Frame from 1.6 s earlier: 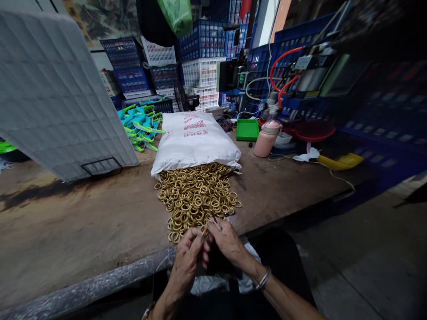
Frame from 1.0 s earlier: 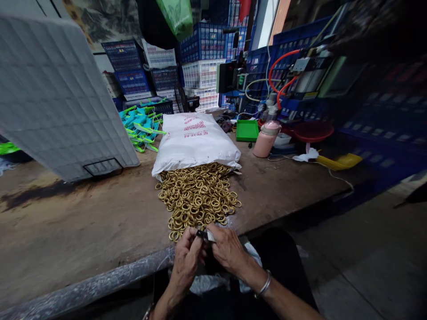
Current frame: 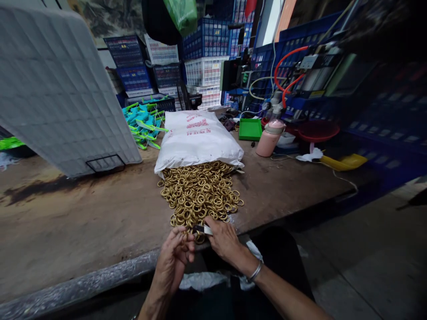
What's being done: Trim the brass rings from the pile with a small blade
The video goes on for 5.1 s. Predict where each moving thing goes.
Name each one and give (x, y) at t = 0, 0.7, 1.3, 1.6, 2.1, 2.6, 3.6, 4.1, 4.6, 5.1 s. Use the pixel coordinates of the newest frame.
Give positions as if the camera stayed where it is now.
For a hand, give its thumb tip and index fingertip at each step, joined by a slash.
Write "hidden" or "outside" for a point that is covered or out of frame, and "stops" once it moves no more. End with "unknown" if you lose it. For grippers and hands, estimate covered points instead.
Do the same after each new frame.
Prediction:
small blade with white-wrapped handle: (206, 229) (211, 224) (218, 213) (214, 216) (215, 216) (216, 223) (211, 225) (201, 235) (214, 216) (213, 217)
handful of brass rings: hidden hidden hidden hidden hidden hidden (164, 261) (177, 265) hidden hidden
left hand: (184, 234)/(185, 230) (192, 232)/(194, 236) (202, 225)/(202, 224) (205, 227)/(205, 230) (202, 225)/(205, 234) (203, 223)/(203, 232) (169, 236)/(172, 236) (182, 244)/(183, 246) (199, 231)/(198, 223) (201, 230)/(203, 233)
right hand: (211, 234)/(205, 227) (215, 228)/(210, 227) (206, 222)/(209, 225) (204, 219)/(210, 226) (205, 217)/(209, 227) (210, 220)/(209, 228) (211, 228)/(206, 225) (207, 239)/(202, 236) (203, 225)/(205, 226) (203, 219)/(206, 231)

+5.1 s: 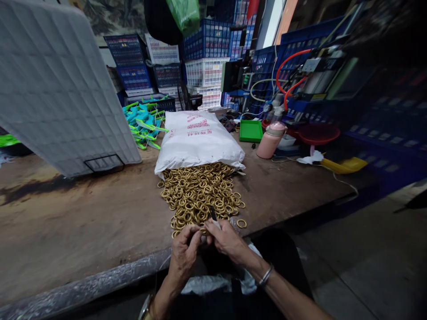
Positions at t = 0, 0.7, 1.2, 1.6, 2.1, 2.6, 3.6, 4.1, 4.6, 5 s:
small blade with white-wrapped handle: (215, 220) (219, 221) (210, 234) (245, 214) (245, 221) (220, 231) (216, 237) (228, 223) (218, 229) (221, 227)
handful of brass rings: hidden hidden hidden (205, 259) (206, 262) hidden hidden hidden (193, 261) hidden
brass ring: (204, 231) (205, 229) (202, 231) (210, 239) hidden hidden hidden hidden hidden hidden
brass ring: (242, 224) (242, 224) (242, 224) (242, 224) (242, 225) (209, 232) (205, 232) (210, 243) hidden hidden
left hand: (203, 233)/(206, 235) (204, 229)/(204, 239) (203, 230)/(203, 239) (207, 240)/(209, 252) (211, 240)/(214, 237) (209, 235)/(211, 242) (206, 233)/(205, 242) (209, 243)/(207, 252) (194, 236)/(199, 237) (207, 238)/(207, 238)
right hand: (205, 222)/(208, 234) (211, 222)/(212, 233) (218, 243)/(209, 239) (243, 215)/(240, 216) (244, 223)/(244, 223) (211, 229)/(213, 233) (215, 238)/(211, 242) (232, 230)/(225, 228) (221, 232)/(219, 229) (209, 227)/(209, 235)

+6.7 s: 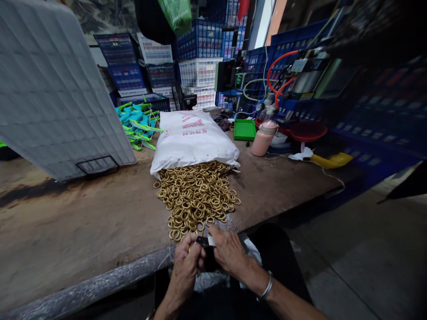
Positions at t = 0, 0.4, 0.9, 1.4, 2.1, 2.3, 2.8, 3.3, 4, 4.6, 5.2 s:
small blade with white-wrapped handle: (208, 241) (216, 224) (211, 220) (212, 230) (212, 223) (212, 229) (206, 237) (204, 226) (205, 231) (208, 227) (208, 229)
handful of brass rings: hidden (199, 269) (193, 262) (187, 246) (187, 247) (187, 247) (187, 248) (183, 258) (184, 250) (184, 244) (182, 245)
left hand: (202, 238)/(201, 247) (203, 245)/(208, 253) (195, 239)/(200, 243) (200, 233)/(202, 240) (199, 234)/(201, 242) (198, 232)/(199, 242) (198, 235)/(198, 244) (185, 234)/(190, 239) (189, 231)/(191, 236) (199, 231)/(202, 242) (196, 232)/(195, 244)
right hand: (218, 246)/(209, 238) (223, 228)/(216, 225) (217, 224)/(212, 219) (203, 228)/(204, 233) (204, 223)/(206, 235) (208, 230)/(206, 235) (217, 242)/(206, 233) (208, 230)/(205, 227) (211, 234)/(203, 231) (200, 225)/(202, 240) (197, 225)/(201, 235)

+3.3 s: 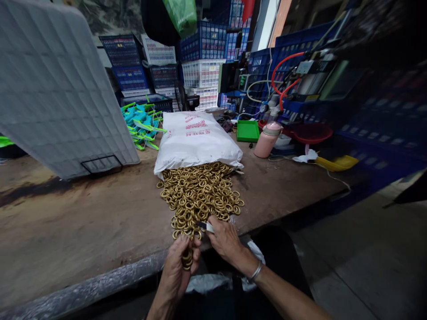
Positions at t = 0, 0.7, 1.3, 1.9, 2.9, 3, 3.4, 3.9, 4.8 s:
small blade with white-wrapped handle: (207, 227) (209, 232) (212, 228) (212, 230) (204, 237) (204, 236) (208, 232) (211, 228) (210, 227)
handful of brass rings: (187, 259) (188, 251) (188, 245) (186, 246) (186, 245) (186, 245) (184, 246) (184, 255) (181, 258)
left hand: (189, 235)/(194, 240) (193, 232)/(195, 236) (203, 232)/(206, 243) (200, 232)/(199, 245) (198, 232)/(200, 240) (198, 233)/(199, 242) (198, 233)/(199, 242) (186, 233)/(190, 238) (188, 235)/(188, 236)
right hand: (211, 231)/(209, 228) (215, 236)/(207, 232) (204, 225)/(206, 241) (201, 226)/(205, 236) (213, 243)/(203, 236) (216, 239)/(206, 234) (217, 241)/(205, 235) (216, 232)/(211, 230) (211, 230)/(208, 229)

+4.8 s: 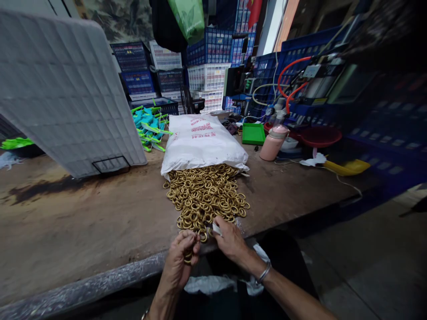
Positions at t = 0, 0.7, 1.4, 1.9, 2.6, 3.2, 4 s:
small blade with white-wrapped handle: (216, 228) (216, 225) (220, 222) (217, 223) (215, 227) (214, 229) (211, 238)
handful of brass rings: (188, 257) (195, 249) (195, 248) (192, 249) (190, 247) (189, 247) (186, 248)
brass ring: (210, 232) (206, 236) (207, 236) (206, 236) (203, 236) stops
left hand: (195, 235)/(195, 236) (208, 240)/(211, 239) (208, 237)/(210, 236) (206, 239)/(210, 244) (205, 236)/(207, 246) (202, 236)/(206, 249) (198, 235)/(199, 245)
right hand: (216, 231)/(213, 230) (205, 234)/(209, 237) (207, 231)/(209, 233) (206, 228)/(208, 238) (205, 227)/(210, 247) (204, 227)/(208, 247) (209, 241)/(207, 246)

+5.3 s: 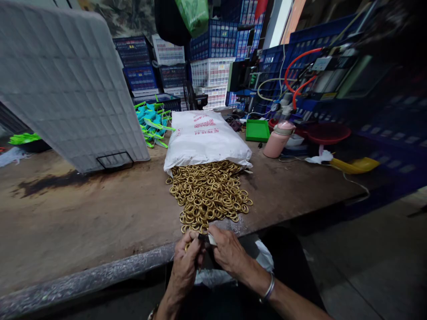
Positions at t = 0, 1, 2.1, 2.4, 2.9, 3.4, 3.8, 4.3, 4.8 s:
small blade with white-wrapped handle: (209, 238) (217, 227) (210, 215) (211, 214) (226, 204) (226, 194) (226, 204) (222, 210) (223, 212)
handful of brass rings: (187, 247) (199, 265) hidden hidden hidden hidden hidden hidden hidden
brass ring: (200, 237) (217, 255) hidden hidden hidden hidden hidden hidden hidden
brass ring: hidden hidden hidden hidden (214, 206) (215, 203) (214, 210) (212, 219) (213, 219)
left hand: (200, 236)/(200, 244) (214, 254)/(213, 266) (224, 255)/(223, 258) (224, 255)/(225, 260) (212, 210)/(212, 205) (215, 203)/(215, 209) (215, 207)/(215, 218) (212, 216)/(213, 227) (211, 219)/(213, 225)
right hand: (219, 249)/(208, 240) (226, 234)/(218, 231) (217, 221)/(209, 213) (216, 217)/(210, 211) (217, 204)/(215, 208) (217, 196)/(219, 203) (214, 205)/(218, 210) (213, 211)/(215, 219) (218, 212)/(218, 220)

